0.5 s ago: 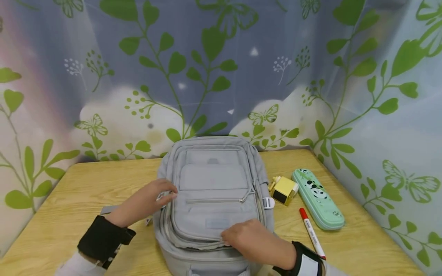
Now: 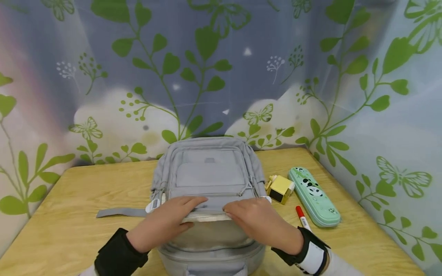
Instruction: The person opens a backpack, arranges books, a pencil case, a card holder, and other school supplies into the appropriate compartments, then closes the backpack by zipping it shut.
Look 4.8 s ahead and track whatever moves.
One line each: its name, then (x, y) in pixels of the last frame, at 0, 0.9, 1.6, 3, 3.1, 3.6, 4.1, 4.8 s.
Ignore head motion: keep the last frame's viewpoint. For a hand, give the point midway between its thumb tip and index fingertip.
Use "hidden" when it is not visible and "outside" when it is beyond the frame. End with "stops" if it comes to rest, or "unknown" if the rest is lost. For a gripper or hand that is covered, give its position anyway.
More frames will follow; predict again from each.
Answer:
yellow crank pencil sharpener: (280, 189) (274, 187) (291, 189) hidden hidden (191, 183) stops
mint green panda pencil case: (314, 196) (314, 196) (314, 196) (314, 196) (314, 196) (314, 196) (312, 196) (318, 176)
left hand: (202, 211) (193, 168) (193, 157) (199, 162) stops
right hand: (226, 210) (270, 184) (281, 183) unknown

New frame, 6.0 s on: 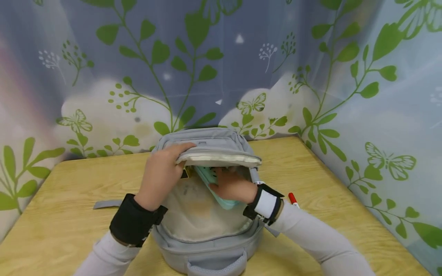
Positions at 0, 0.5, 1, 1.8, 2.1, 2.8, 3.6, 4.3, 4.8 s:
left hand: (192, 150) (190, 153) (196, 179) (167, 175) (165, 176) (159, 186) (171, 236) (190, 242) (194, 237)
right hand: (214, 172) (205, 167) (224, 207) (209, 172) unknown

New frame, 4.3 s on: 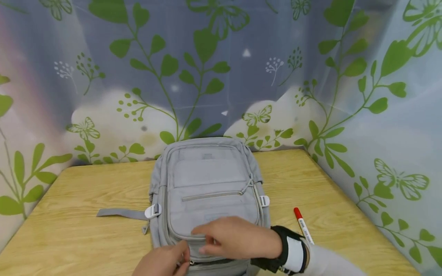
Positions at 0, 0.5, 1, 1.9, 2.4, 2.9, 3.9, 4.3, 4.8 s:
left hand: (191, 255) (196, 252) (195, 252) (189, 254) (189, 254) (188, 255) (195, 214) (202, 186) (202, 186)
right hand: (198, 237) (193, 269) (196, 270) (265, 239) (265, 188) (255, 168) (249, 184) (253, 188) (262, 201)

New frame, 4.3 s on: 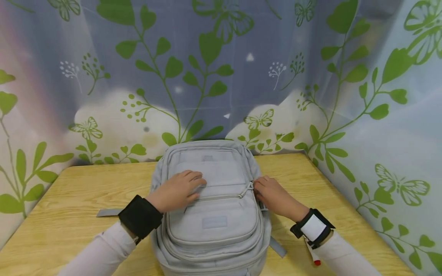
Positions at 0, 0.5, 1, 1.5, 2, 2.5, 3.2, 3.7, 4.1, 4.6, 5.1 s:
left hand: (204, 188) (203, 188) (203, 188) (204, 189) (221, 208) (232, 249) (226, 258) (195, 241) (160, 228) (159, 192) (164, 192)
right hand: (254, 190) (264, 204) (261, 247) (229, 264) (241, 244) (234, 247) (234, 230) (236, 225) stops

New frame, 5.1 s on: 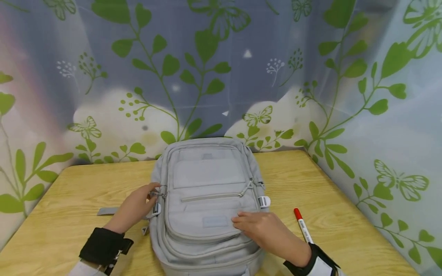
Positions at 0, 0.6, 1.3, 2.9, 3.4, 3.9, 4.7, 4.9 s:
left hand: (163, 190) (198, 206) (202, 189) (207, 177) (208, 177) (205, 183) (203, 214) (174, 190)
right hand: (236, 225) (237, 193) (293, 202) unknown

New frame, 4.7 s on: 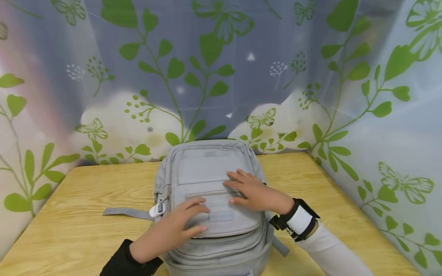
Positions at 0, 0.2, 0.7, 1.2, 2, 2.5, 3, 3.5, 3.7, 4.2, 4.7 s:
left hand: (206, 214) (178, 191) (171, 195) (170, 226) (213, 252) (208, 257) (204, 234) stops

